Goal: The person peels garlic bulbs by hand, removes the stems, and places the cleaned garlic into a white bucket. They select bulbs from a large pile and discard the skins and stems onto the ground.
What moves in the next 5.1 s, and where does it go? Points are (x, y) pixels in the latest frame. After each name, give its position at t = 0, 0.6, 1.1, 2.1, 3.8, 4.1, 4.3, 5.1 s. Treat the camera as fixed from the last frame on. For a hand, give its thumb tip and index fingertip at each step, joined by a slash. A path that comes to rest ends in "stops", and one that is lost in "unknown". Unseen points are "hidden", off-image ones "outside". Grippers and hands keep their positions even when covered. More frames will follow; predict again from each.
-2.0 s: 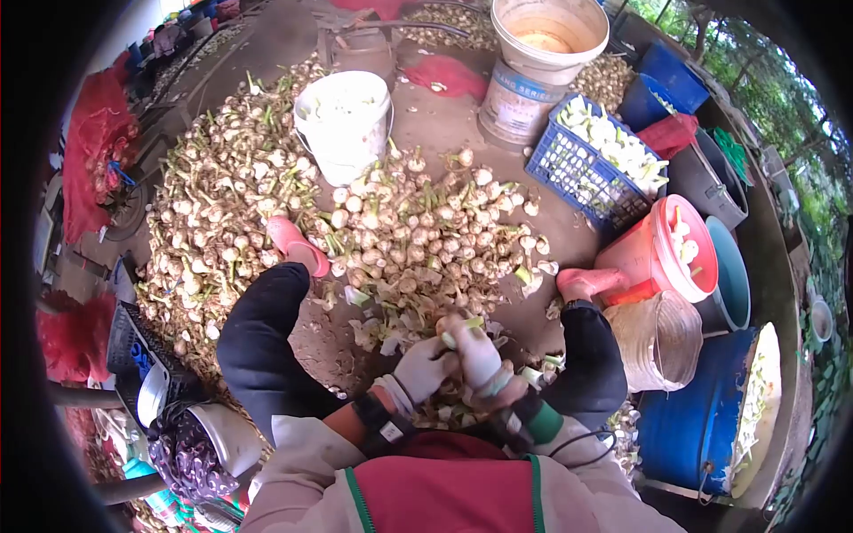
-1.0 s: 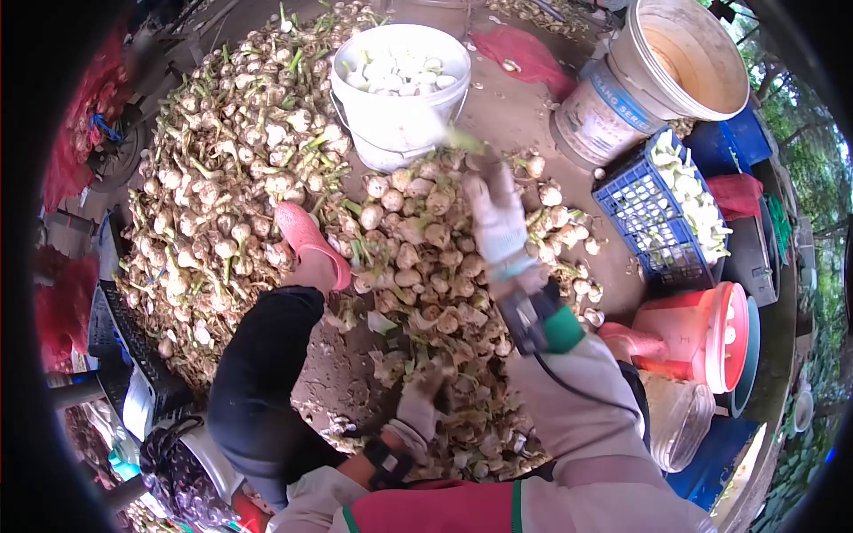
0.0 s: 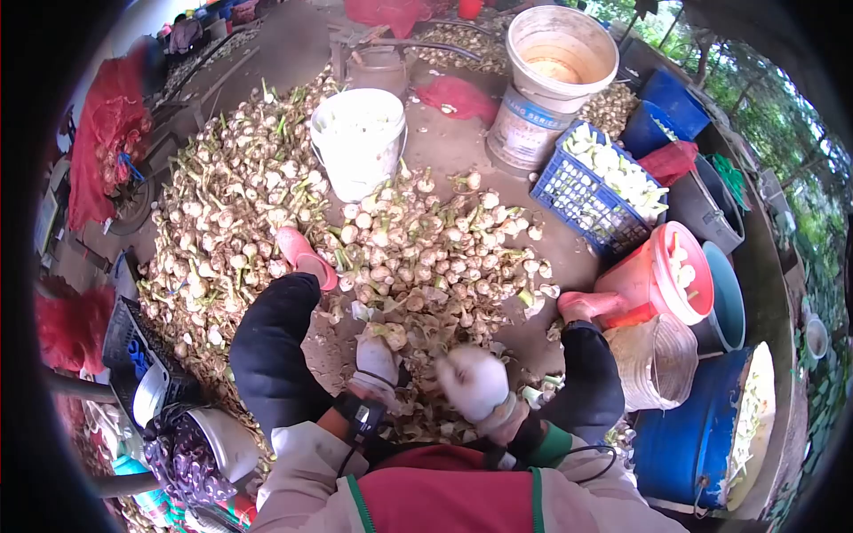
garlic bulb with green stem: (392, 334) (468, 349) (480, 362) (524, 346) hidden hidden hidden hidden
garlic bulb with stem: hidden hidden hidden hidden (466, 355) (466, 363) (471, 355) (501, 387)
left hand: (388, 328)/(398, 321) (460, 357)/(465, 345) (394, 331)/(406, 316) (440, 337)/(441, 329) (453, 353)/(455, 368) (449, 361)/(454, 380) (467, 360)/(466, 364) (385, 323)/(382, 322)
right hand: (433, 370)/(444, 367) (495, 338)/(474, 341) (491, 341)/(467, 341) (539, 352)/(537, 342) (469, 373)/(480, 351) (476, 365)/(465, 351) (486, 359)/(479, 347) (513, 381)/(486, 363)

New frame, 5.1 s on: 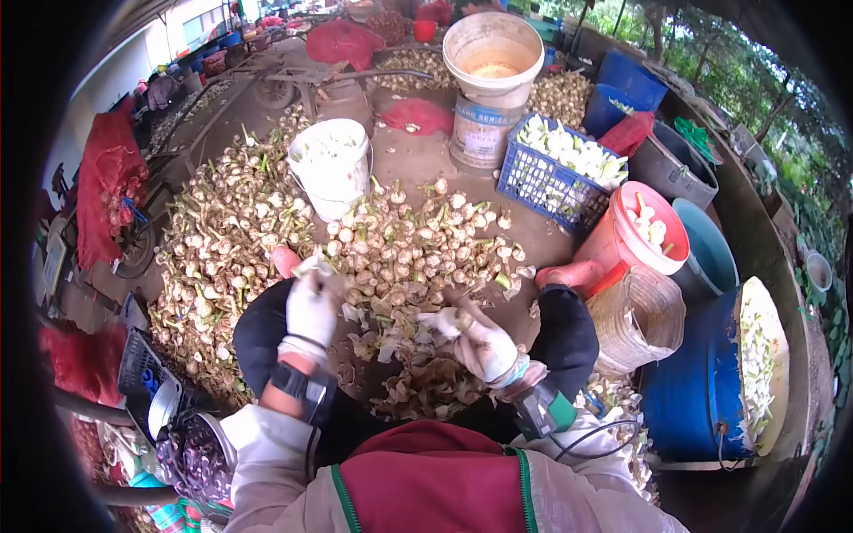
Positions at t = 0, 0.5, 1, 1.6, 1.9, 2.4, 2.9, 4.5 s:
garlic bulb with stem: (449, 322) (424, 312) (406, 315) (416, 313) hidden hidden hidden hidden
garlic bulb with green stem: hidden hidden hidden hidden hidden (460, 259) (386, 297) (443, 314)
left hand: (352, 287)/(349, 286) (417, 332)/(418, 311) (395, 299)/(402, 290) (411, 321)/(414, 320) (401, 319)/(403, 316) (409, 315)/(411, 323) (370, 289)/(386, 287) (367, 291)/(378, 288)
right hand: (457, 314)/(435, 305) (438, 321)/(428, 314) (418, 314)/(414, 308) (420, 307)/(419, 307) (381, 209)/(387, 187) (453, 264)/(465, 256) (423, 263)/(436, 250) (450, 298)/(435, 302)

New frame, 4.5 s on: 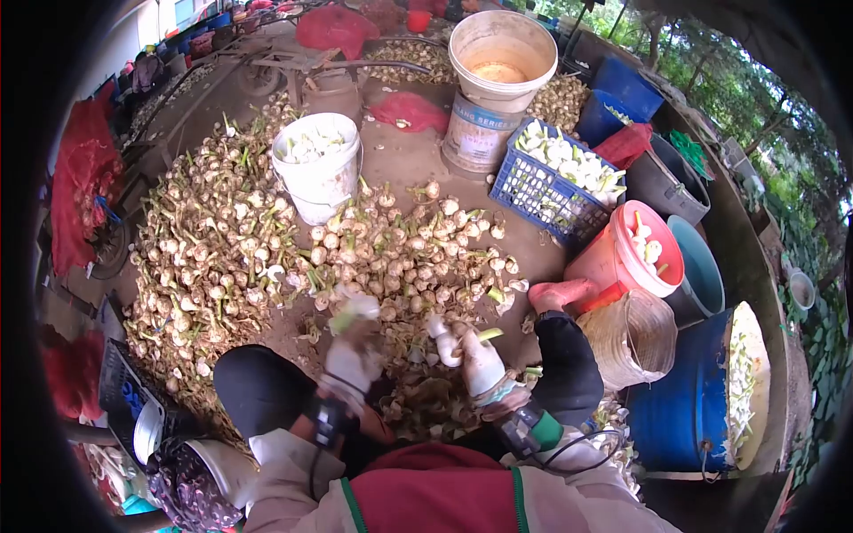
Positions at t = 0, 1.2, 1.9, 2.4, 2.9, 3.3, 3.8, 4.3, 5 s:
garlic bulb with green stem: (449, 349) (521, 323) hidden hidden hidden hidden hidden hidden hidden
garlic bulb with green stem: hidden hidden (475, 269) (421, 330) (397, 322) (383, 326) (426, 321) (410, 332) (458, 319)
left hand: (367, 325)/(378, 320) (458, 369)/(458, 364) (432, 335)/(431, 338) (410, 321)/(424, 322) (387, 327)/(382, 304) (372, 311)/(380, 301) (422, 317)/(421, 334) (399, 335)/(399, 336) (462, 349)/(461, 349)
right hand: (458, 332)/(440, 335) (539, 323)/(535, 323) (470, 284)/(476, 275) (434, 319)/(429, 318) (435, 342)/(447, 352) (430, 352)/(442, 347) (441, 336)/(440, 315) (418, 332)/(414, 329) (452, 336)/(458, 303)

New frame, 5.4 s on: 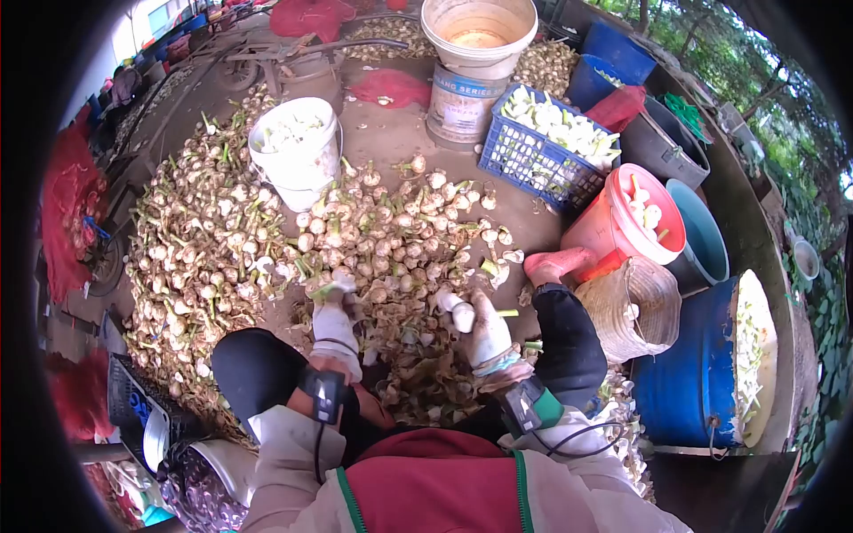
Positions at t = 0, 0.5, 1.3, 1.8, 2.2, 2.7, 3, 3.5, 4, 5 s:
garlic bulb with green stem: (462, 317) (425, 326) hidden hidden hidden hidden hidden hidden hidden hidden
garlic bulb with green stem: hidden hidden (403, 222) (358, 318) (389, 327) (416, 316) (405, 320) (367, 323) (406, 321) (465, 306)
left hand: (370, 298)/(373, 299) (344, 310)/(351, 304) (398, 336)/(398, 339) (344, 309)/(357, 308) (376, 311)/(391, 301) (404, 330)/(411, 323) (394, 336)/(399, 334) (352, 331)/(362, 310) (340, 313)/(336, 302) (445, 313)/(441, 321)
right hand: (471, 291)/(449, 307) (428, 325)/(420, 316) (394, 240)/(402, 228) (360, 303)/(372, 310) (389, 345)/(403, 302) (426, 299)/(414, 300) (408, 313)/(404, 299) (386, 317)/(376, 307) (426, 318)/(420, 313) (481, 305)/(466, 303)

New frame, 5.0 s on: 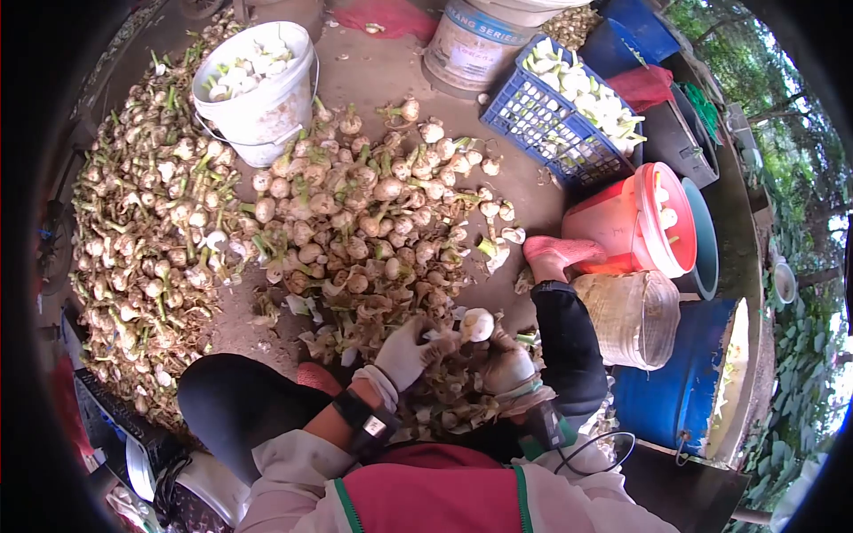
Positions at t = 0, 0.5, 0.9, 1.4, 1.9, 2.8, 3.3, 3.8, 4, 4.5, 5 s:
garlic bulb with green stem: hidden hidden (401, 221) (390, 338) (435, 376) (466, 394) (405, 401) (397, 354) (326, 226) hidden hidden
garlic bulb with thick green stem: hidden hidden hidden hidden hidden hidden hidden hidden hidden (380, 197) (361, 343)
left hand: (463, 353)/(451, 350) (460, 357)/(465, 357) (426, 364)/(428, 366) (370, 310)/(387, 315) (406, 362)/(419, 355) (312, 318)/(323, 313) (417, 421)/(408, 393) (380, 354)/(376, 335) (411, 379)/(407, 368) (386, 337)/(391, 330) (329, 311)/(352, 304)
right hand: (496, 326)/(477, 319) (656, 307)/(664, 305) (391, 231)/(409, 215) (403, 339)/(415, 350) (431, 401)/(456, 371) (484, 373)/(444, 380) (433, 412)/(417, 394) (420, 364)/(421, 353) (348, 239)/(350, 220) (375, 210)/(390, 184) (376, 342)/(389, 353)

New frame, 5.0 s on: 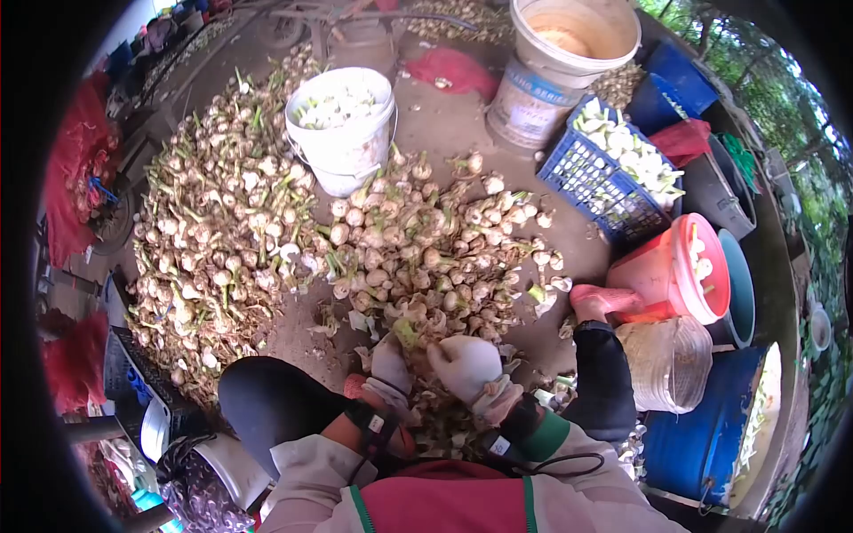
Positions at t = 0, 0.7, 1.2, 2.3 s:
garlic bulb with thick green stem: (418, 349) (486, 388) (485, 406) (478, 374)
left hand: (392, 322)/(413, 320) (470, 367)/(479, 355) (468, 398)/(476, 401) (402, 347)/(420, 344)
right hand: (435, 343)/(443, 357) (495, 399)/(507, 374) (494, 364)/(468, 348) (506, 377)/(487, 364)

